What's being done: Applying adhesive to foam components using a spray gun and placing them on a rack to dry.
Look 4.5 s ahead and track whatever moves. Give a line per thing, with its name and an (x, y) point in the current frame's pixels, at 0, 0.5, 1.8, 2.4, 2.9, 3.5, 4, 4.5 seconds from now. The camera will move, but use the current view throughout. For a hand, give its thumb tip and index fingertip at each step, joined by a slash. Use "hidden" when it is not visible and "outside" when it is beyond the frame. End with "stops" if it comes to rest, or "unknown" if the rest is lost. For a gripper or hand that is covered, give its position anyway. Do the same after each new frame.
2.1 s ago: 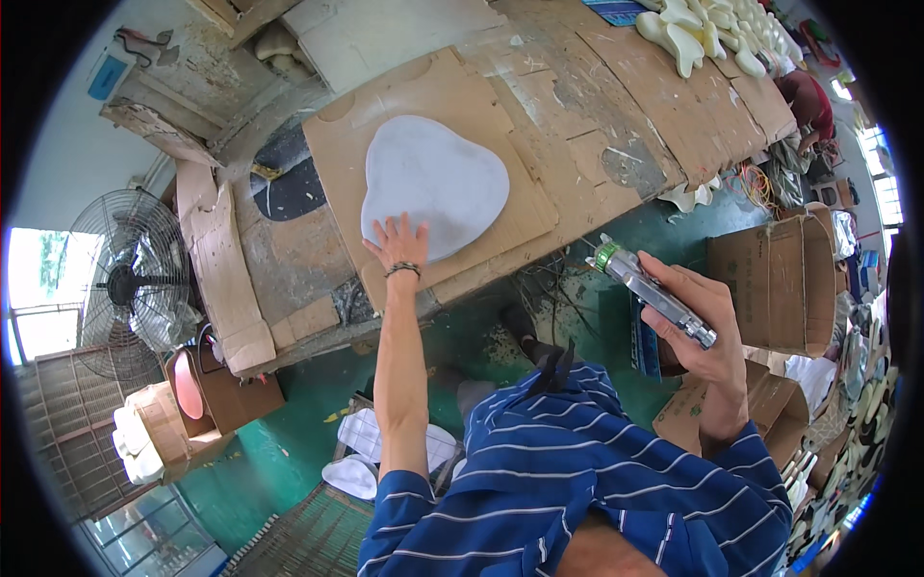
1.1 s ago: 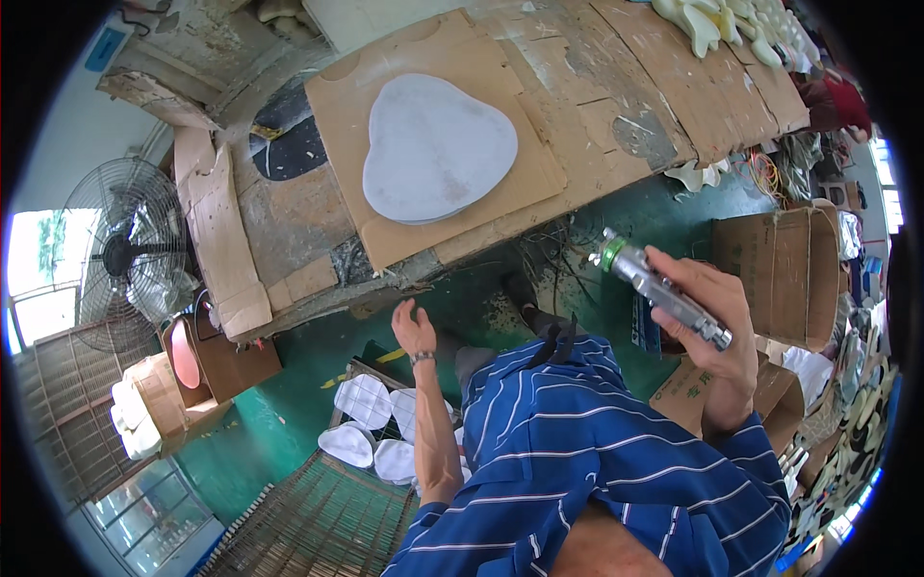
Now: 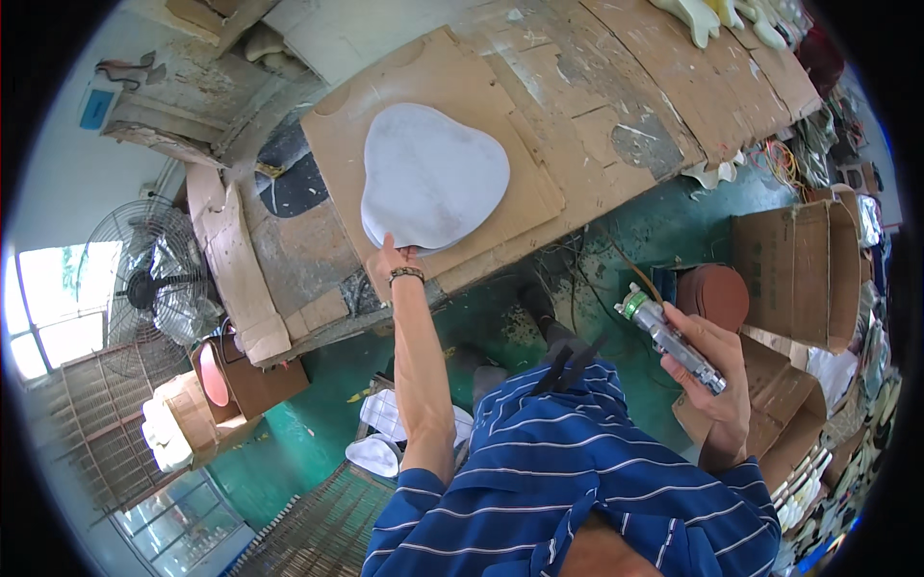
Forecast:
metal spray gun with green collar: (668, 339) (640, 303) (419, 412) (403, 402) (299, 262) (302, 317) hidden hidden
white pear-shaped sheet with brown underside: (432, 176) (426, 175) (392, 475) (434, 446) (401, 442) (420, 454) (424, 459) (427, 459)
left hand: (388, 230)/(390, 232) (415, 231)/(408, 228) (416, 470)/(413, 471) (450, 448)/(445, 444) (428, 460)/(417, 453) (448, 478)/(436, 465) (465, 475)/(454, 461) (480, 453)/(466, 452)
right hand: (667, 362)/(668, 303) (649, 327)/(638, 266) (426, 420)/(417, 403) (420, 402)/(400, 388) (314, 265)/(299, 256) (414, 413)/(416, 409) (406, 433)/(408, 432) (408, 441)/(409, 443)

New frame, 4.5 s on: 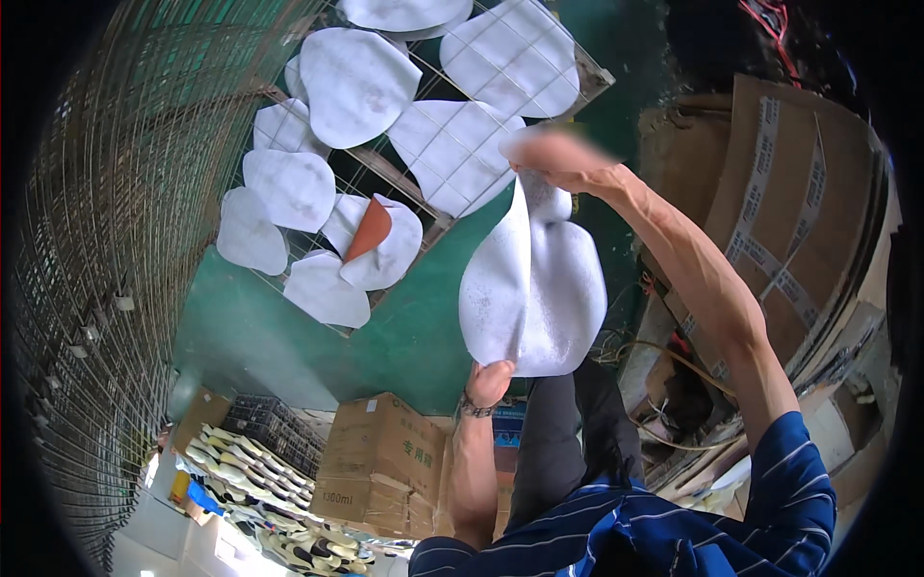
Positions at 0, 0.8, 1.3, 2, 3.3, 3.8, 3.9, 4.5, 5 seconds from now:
white pear-shaped sheet with brown underside: (531, 286) (453, 147) stops
left hand: (503, 366)/(498, 326) (473, 193)/(477, 198) (376, 241)/(378, 253) (371, 241)/(360, 245) (344, 204)/(317, 206) (351, 209)/(327, 189) (348, 219)/(325, 202) (385, 268)/(393, 278) (383, 278)/(383, 275)
right hand: (526, 163)/(520, 163) (595, 244)/(590, 226) (550, 279)/(542, 266) (411, 225)/(415, 222) (428, 251)/(421, 227) (488, 275)/(483, 248) (508, 278)/(504, 255) (583, 309)/(586, 298) (577, 317)/(578, 299)

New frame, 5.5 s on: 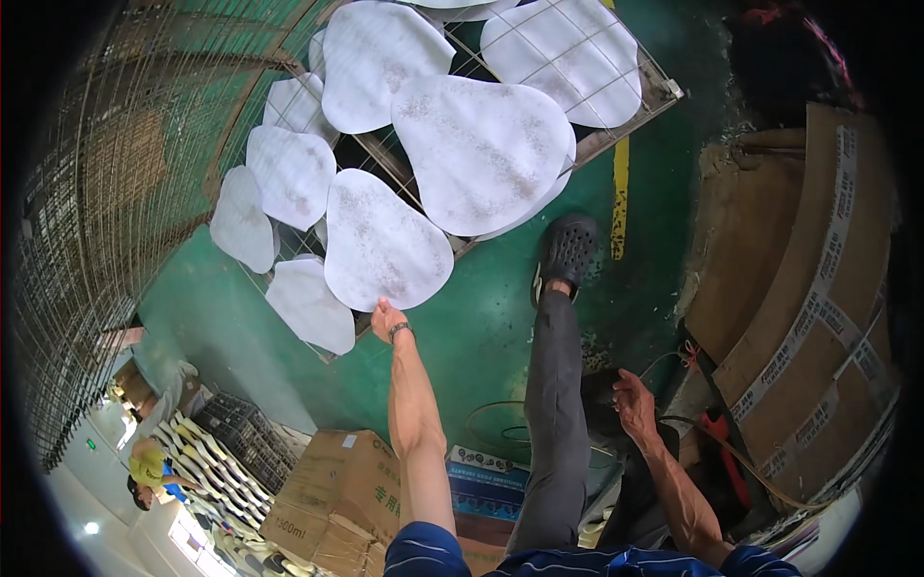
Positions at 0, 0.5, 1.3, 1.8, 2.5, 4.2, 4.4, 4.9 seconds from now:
left hand: (383, 296)/(385, 305) (459, 330)/(430, 317) (431, 430)/(432, 407) (464, 330)/(465, 291) (760, 526)/(778, 519) (583, 393)/(579, 372) (599, 389)/(598, 373) (711, 441)/(716, 418)
right hand: (623, 396)/(622, 370) (633, 453)/(638, 431) (831, 474)/(838, 469) unknown

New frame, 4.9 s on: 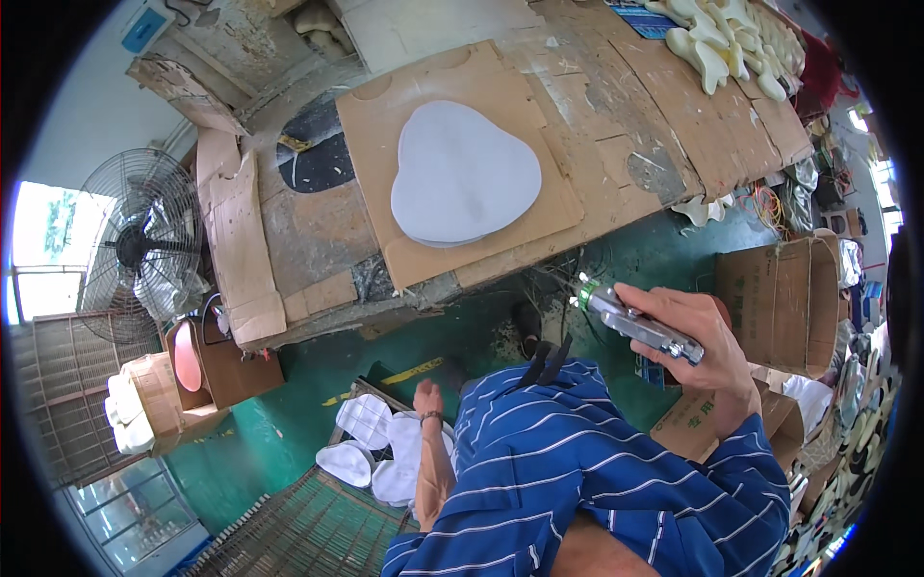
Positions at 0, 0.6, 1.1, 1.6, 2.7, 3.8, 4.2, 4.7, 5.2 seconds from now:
metal spray gun with green collar: (635, 320) (670, 265) (677, 305) (694, 316) (684, 331) (676, 286) (660, 295) (507, 256) (491, 248)
white pear-shaped sheet with brown underside: (462, 173) (462, 173) (462, 173) (462, 173) (462, 173) (460, 175) (446, 127) (381, 160) (311, 322)
left hand: (433, 382)/(428, 377) (458, 232)/(450, 201) (439, 278)/(439, 248) (445, 418)/(441, 419) (423, 237)/(409, 226) (426, 226)/(425, 230) (399, 142)/(393, 122) (337, 185)/(321, 153) (320, 389)/(295, 362)
right hand: (642, 349)/(623, 284) (660, 293)/(659, 228) (672, 333)/(670, 268) (686, 341)/(690, 280) (676, 357)/(682, 302) (665, 316)/(668, 260) (650, 323)/(649, 268) (514, 275)/(496, 249) (499, 263)/(501, 260)

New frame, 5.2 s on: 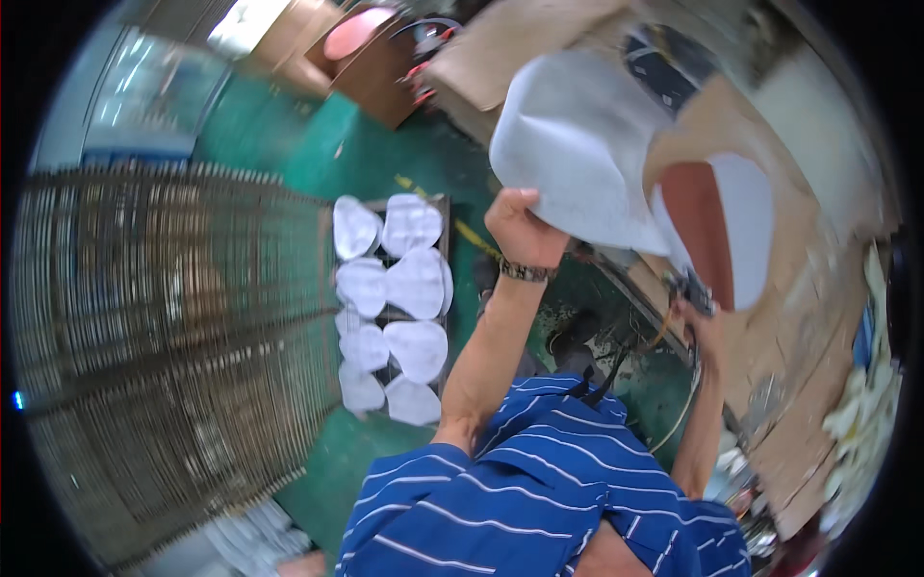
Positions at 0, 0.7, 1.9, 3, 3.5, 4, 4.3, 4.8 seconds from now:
metal spray gun with green collar: (693, 293) (574, 324) (526, 285) (554, 330) (667, 430) (662, 447) (662, 434) (692, 450)
white pear-shaped sheet with brown underside: (580, 150) (410, 214) stops
left hand: (525, 193)/(532, 150) (397, 223)/(400, 210) (301, 320)/(294, 326) (477, 307)/(475, 295) (636, 219)/(631, 209) (649, 157)/(647, 142) (709, 145)/(710, 139) (670, 245)/(684, 211)
right hand: (679, 303)/(678, 302) (568, 337)/(573, 317) (523, 298)/(528, 296) (556, 344)/(553, 317) (653, 437)/(683, 418) (652, 451)/(678, 437) (649, 441)/(679, 426) (674, 455)/(712, 436)

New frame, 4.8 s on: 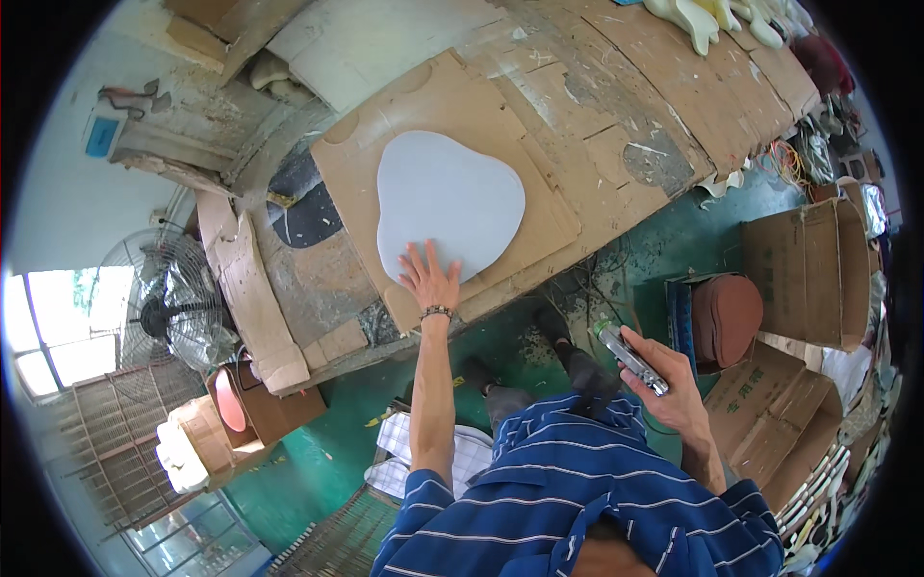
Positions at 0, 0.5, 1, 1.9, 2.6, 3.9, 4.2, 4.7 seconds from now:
metal spray gun with green collar: (630, 359) (626, 368) (622, 373) (628, 400) (622, 307) (647, 351) (638, 379) (688, 359)
left hand: (456, 264)/(425, 241) (439, 270)/(411, 253) (441, 342)/(428, 332) (461, 406)/(463, 411) (464, 408)/(467, 414) (465, 395)/(467, 398) (443, 341)/(438, 335) (421, 274)/(404, 266)
right hand: (626, 381)/(625, 330) (623, 393)/(621, 334) (624, 397)/(613, 339) (627, 427)/(615, 371) (614, 328)/(606, 265) (649, 371)/(632, 310) (647, 401)/(619, 348) (686, 386)/(678, 327)

